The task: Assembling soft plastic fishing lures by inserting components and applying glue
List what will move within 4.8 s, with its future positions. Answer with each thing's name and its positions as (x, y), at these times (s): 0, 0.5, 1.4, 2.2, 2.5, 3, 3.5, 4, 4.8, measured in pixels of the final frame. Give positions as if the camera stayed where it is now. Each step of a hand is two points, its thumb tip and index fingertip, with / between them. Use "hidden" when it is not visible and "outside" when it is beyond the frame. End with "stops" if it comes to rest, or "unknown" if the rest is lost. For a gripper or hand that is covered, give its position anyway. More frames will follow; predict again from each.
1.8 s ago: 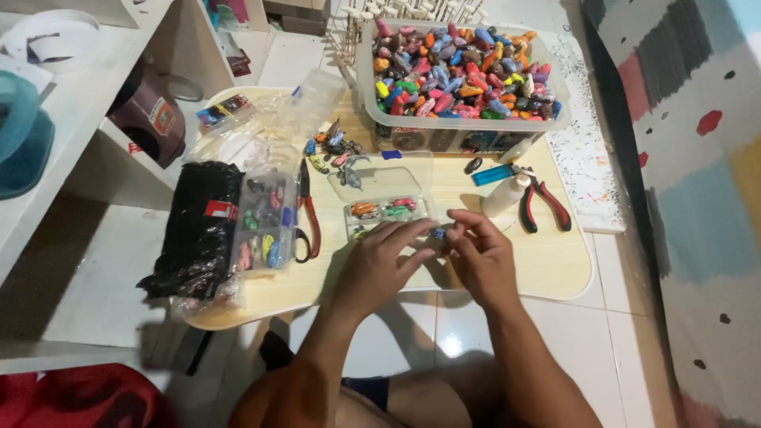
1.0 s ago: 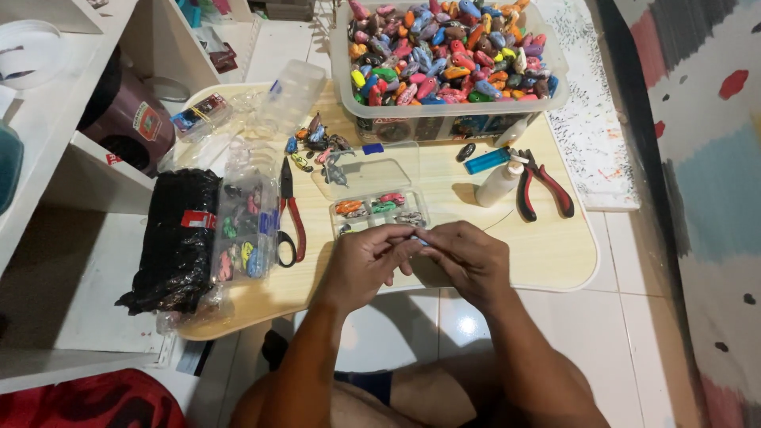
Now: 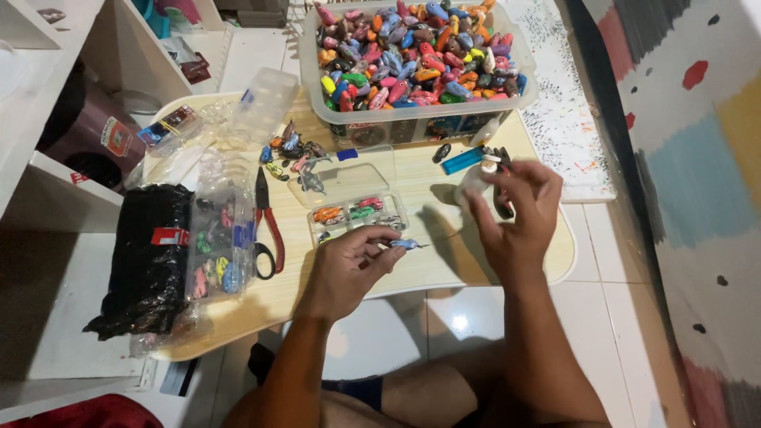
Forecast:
right hand: (466, 187)/(484, 177) (473, 173)/(487, 159) (474, 175)/(476, 158) (472, 242)/(457, 214) (430, 247)/(431, 221) (405, 250)/(402, 241) (408, 250)/(407, 238) (406, 254)/(412, 233) (405, 254)/(413, 233)

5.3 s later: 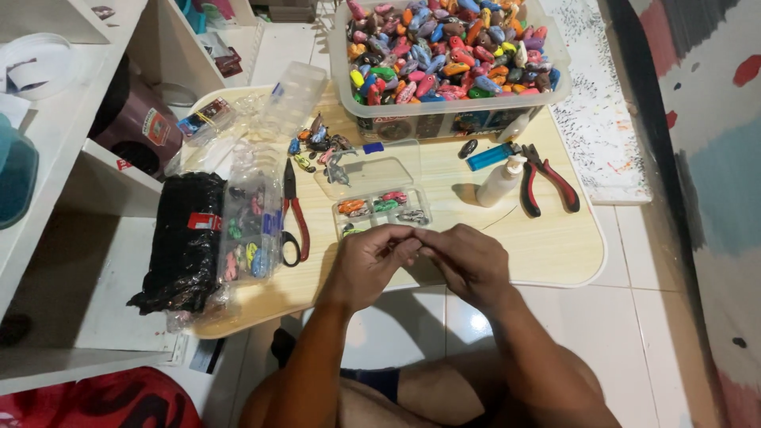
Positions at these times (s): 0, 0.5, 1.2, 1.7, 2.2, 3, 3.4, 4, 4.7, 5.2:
blue soft plastic lure: (423, 236) (417, 236) (423, 232) (425, 234) (427, 232) (424, 232) (428, 216) (425, 214) (383, 217) (350, 218)
small clear compartment box with hinged lid: (378, 194) (378, 194) (378, 194) (378, 194) (378, 194) (378, 194) (378, 194) (373, 199) (363, 200) (369, 194)
left hand: (415, 244)/(421, 238) (409, 239)/(415, 240) (419, 243)/(426, 222) (416, 243)/(421, 223) (416, 242)/(420, 224) (416, 245)/(417, 223) (332, 212)/(343, 195) (349, 229)/(354, 202) (347, 236)/(355, 205) (351, 235)/(362, 211)
right hand: (425, 246)/(416, 232) (431, 242)/(423, 233) (438, 237)/(436, 227) (428, 249)/(444, 234) (427, 244)/(432, 226) (424, 244)/(426, 226) (436, 231)/(443, 219) (434, 225)/(440, 215) (381, 234)/(368, 215) (369, 236)/(359, 228)

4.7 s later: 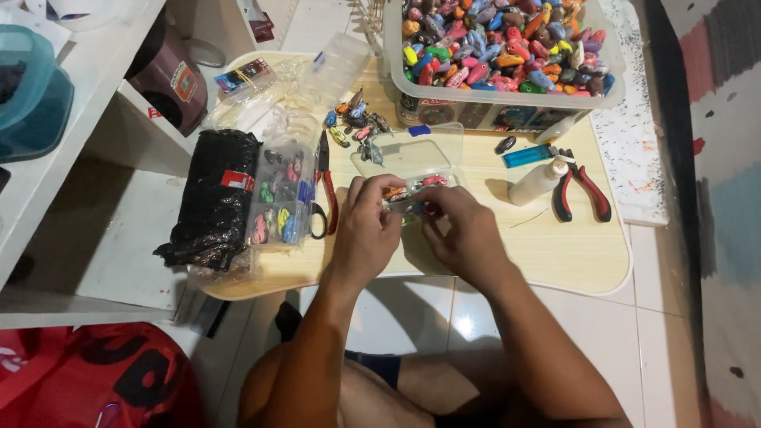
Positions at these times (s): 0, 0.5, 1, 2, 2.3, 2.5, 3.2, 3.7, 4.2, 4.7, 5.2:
blue soft plastic lure: (439, 203) (408, 200) (410, 208) stops
black soft plastic lure: (505, 145) (505, 145) (505, 145) (505, 142) (502, 142) (497, 139) (469, 177) (466, 199) (449, 208) (441, 213) (438, 216)
left hand: (391, 217)/(405, 186) (394, 217)/(410, 193) (402, 212)/(409, 207) (404, 207)/(409, 200) (396, 208)/(405, 202) (395, 208)/(404, 202) (400, 207)/(406, 199) (433, 224)/(438, 208) (433, 226)/(439, 208) (441, 226)/(444, 207) (441, 223)/(445, 214)
right hand: (424, 219)/(417, 198) (414, 220)/(406, 211) (461, 207)/(460, 193) (485, 169)/(487, 151) (484, 169)/(490, 162) (477, 167)/(486, 165) (474, 187)/(481, 171) (476, 202)/(476, 193) (464, 212)/(465, 199) (456, 219)/(453, 213) (455, 222)/(457, 218)

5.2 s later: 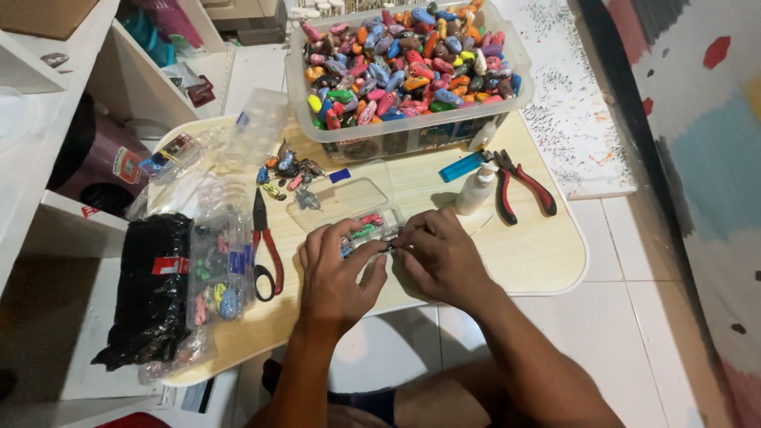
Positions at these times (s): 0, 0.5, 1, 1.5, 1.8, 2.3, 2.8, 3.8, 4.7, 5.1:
white pump bottle: (476, 189) (476, 189) (476, 189) (476, 189) (476, 189) (479, 184) (432, 188) (413, 171) stops
left hand: (384, 256)/(385, 246) (383, 261)/(385, 246) (382, 261)/(377, 245) (325, 239)/(333, 226) (327, 238)/(335, 224) (350, 242)/(345, 227) (349, 242)/(345, 227) (353, 247)/(348, 230) stops
right hand: (398, 252)/(400, 247) (423, 235)/(422, 221) (433, 227)/(449, 188) (432, 224)/(451, 183) (432, 224)/(446, 187) (474, 192)/(509, 178) (428, 193)/(454, 162) (464, 93)/(469, 81) (472, 79)/(475, 64) (459, 69)/(461, 49)

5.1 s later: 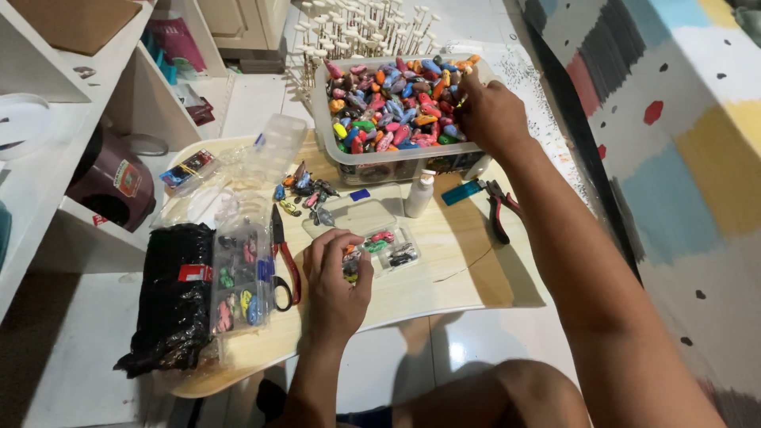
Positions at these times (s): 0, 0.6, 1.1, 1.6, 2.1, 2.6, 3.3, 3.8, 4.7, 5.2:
gray soft plastic lure: hidden hidden hidden (489, 121) (414, 242) (399, 256) (366, 257) (365, 255) (375, 178) hidden
left hand: (367, 260)/(362, 242) (367, 259)/(362, 244) (366, 256)/(363, 243) (367, 255)/(363, 240) (373, 255)/(371, 238) (395, 262)/(400, 241) (366, 253)/(367, 237) (367, 257)/(364, 240) (375, 189)/(369, 167) (414, 144)/(413, 137)
right hand: (460, 107)/(462, 90) (473, 116)/(475, 105) (472, 123)/(467, 109) (492, 128)/(497, 113) (413, 254)/(442, 224) (402, 268)/(429, 235) (404, 264)/(416, 235) (404, 258)/(412, 233) (433, 229)/(446, 213) (445, 228)/(456, 213)

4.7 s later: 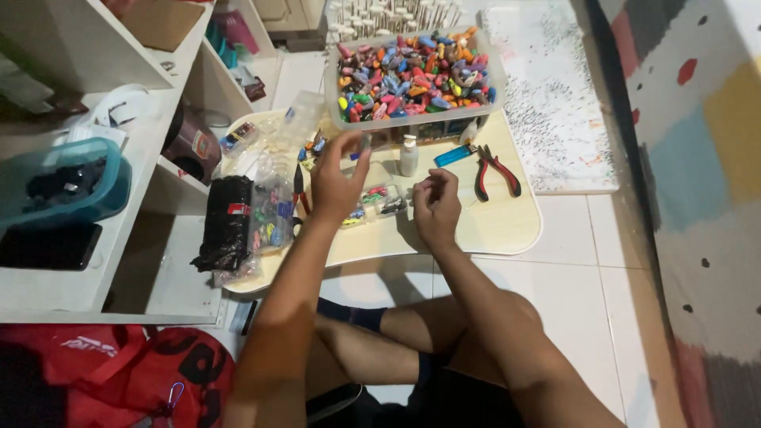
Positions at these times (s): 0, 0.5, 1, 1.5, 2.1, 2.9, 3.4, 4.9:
pinkish soft plastic lure: hidden hidden hidden hidden (386, 69) (377, 212) stops
left hand: (364, 151)/(359, 134) (406, 114)/(405, 108) (368, 205)/(371, 199) (363, 204)/(366, 196) (362, 205)/(362, 194) (380, 216)/(376, 205) (377, 216)/(369, 206) (366, 223)/(368, 211)
right hand: (420, 186)/(430, 172) (432, 186)/(441, 172) (431, 189)/(440, 175) (415, 97)/(417, 86) (394, 80)/(388, 69) (385, 215)/(385, 201) (379, 223)/(375, 216) (378, 220)/(385, 218)

